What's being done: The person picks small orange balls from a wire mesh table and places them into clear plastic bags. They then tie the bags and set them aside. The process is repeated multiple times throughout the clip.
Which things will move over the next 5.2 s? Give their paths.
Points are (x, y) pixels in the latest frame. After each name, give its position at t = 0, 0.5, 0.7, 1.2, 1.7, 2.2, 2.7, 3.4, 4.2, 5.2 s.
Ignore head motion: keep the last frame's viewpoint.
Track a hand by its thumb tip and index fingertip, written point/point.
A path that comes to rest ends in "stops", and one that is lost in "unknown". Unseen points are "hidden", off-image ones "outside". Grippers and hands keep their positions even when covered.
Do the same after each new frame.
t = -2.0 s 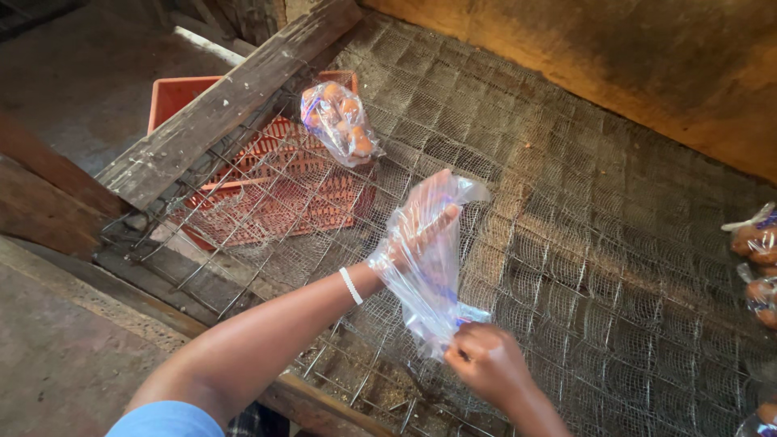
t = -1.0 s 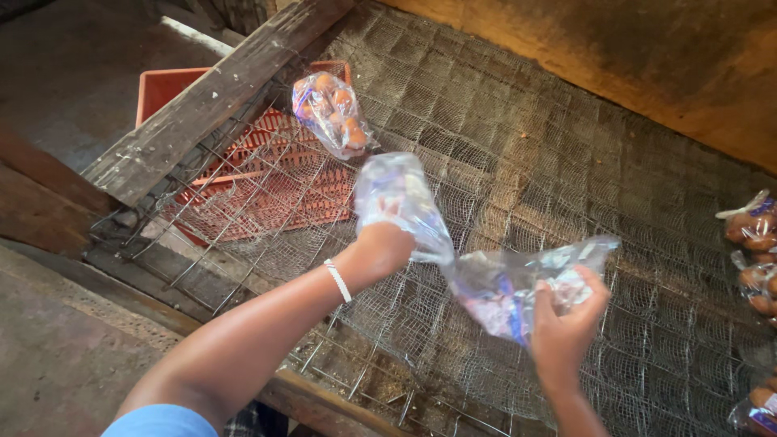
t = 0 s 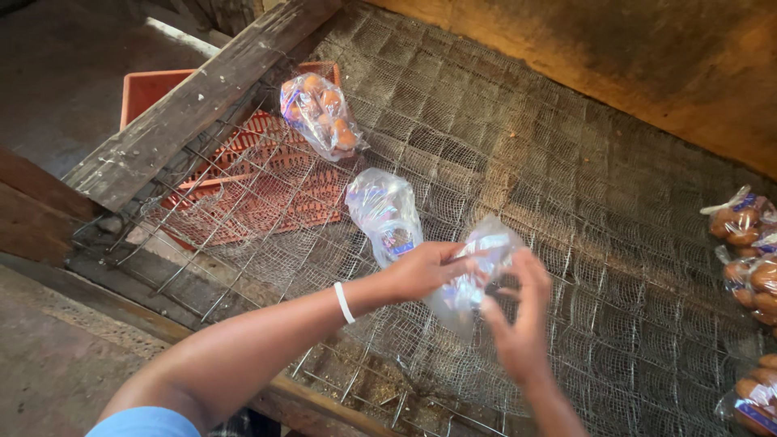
clear plastic bag with purple print: (476, 274) (475, 296) (478, 296) (477, 305) (476, 296) (483, 289) (480, 294) (458, 292) (423, 264) (397, 250)
left hand: (472, 270)/(484, 264) (464, 257)/(467, 265) (464, 261)/(464, 269) (463, 277)/(445, 270) (483, 300)/(452, 292) (464, 261)/(455, 242) (462, 299)/(475, 291) (456, 303)/(463, 288) (441, 231)/(446, 195) (398, 178)/(406, 158)
right hand: (475, 303)/(516, 249) (523, 284)/(525, 284) (530, 282)/(532, 281) (522, 284)/(526, 281) (473, 310)/(478, 295) (528, 282)/(531, 279) (497, 297)/(501, 286) (472, 323)/(472, 315) (419, 376)/(412, 361) (415, 385)/(409, 369)

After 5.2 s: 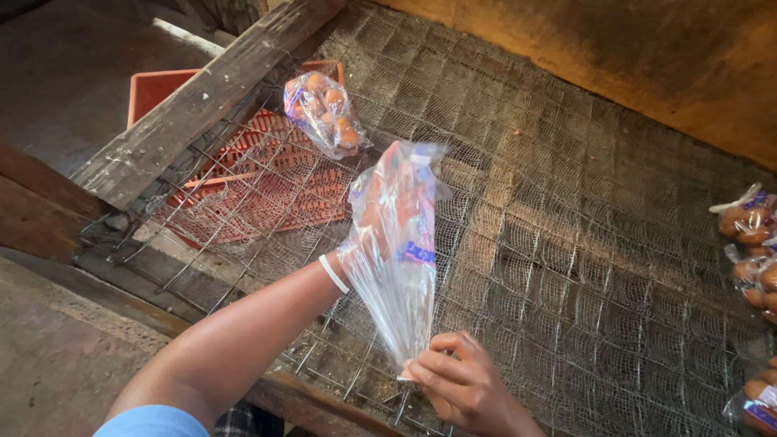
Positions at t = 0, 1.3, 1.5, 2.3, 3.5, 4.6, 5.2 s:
clear plastic bag with purple print: (398, 249) (406, 263) (439, 300) (416, 271) (424, 265) (417, 275) (437, 298)
left hand: (400, 177)/(408, 158) (440, 227)/(475, 212) (467, 287)/(485, 248) (444, 217)/(472, 195) (447, 234)/(448, 196) (446, 230)/(488, 246) (470, 295)/(482, 255)
right hand: (415, 383)/(409, 366) (420, 339)/(443, 300) (415, 340)/(416, 334) (440, 325)/(442, 322) (453, 333)/(447, 333) (499, 288)/(491, 285) (429, 335)/(431, 314)

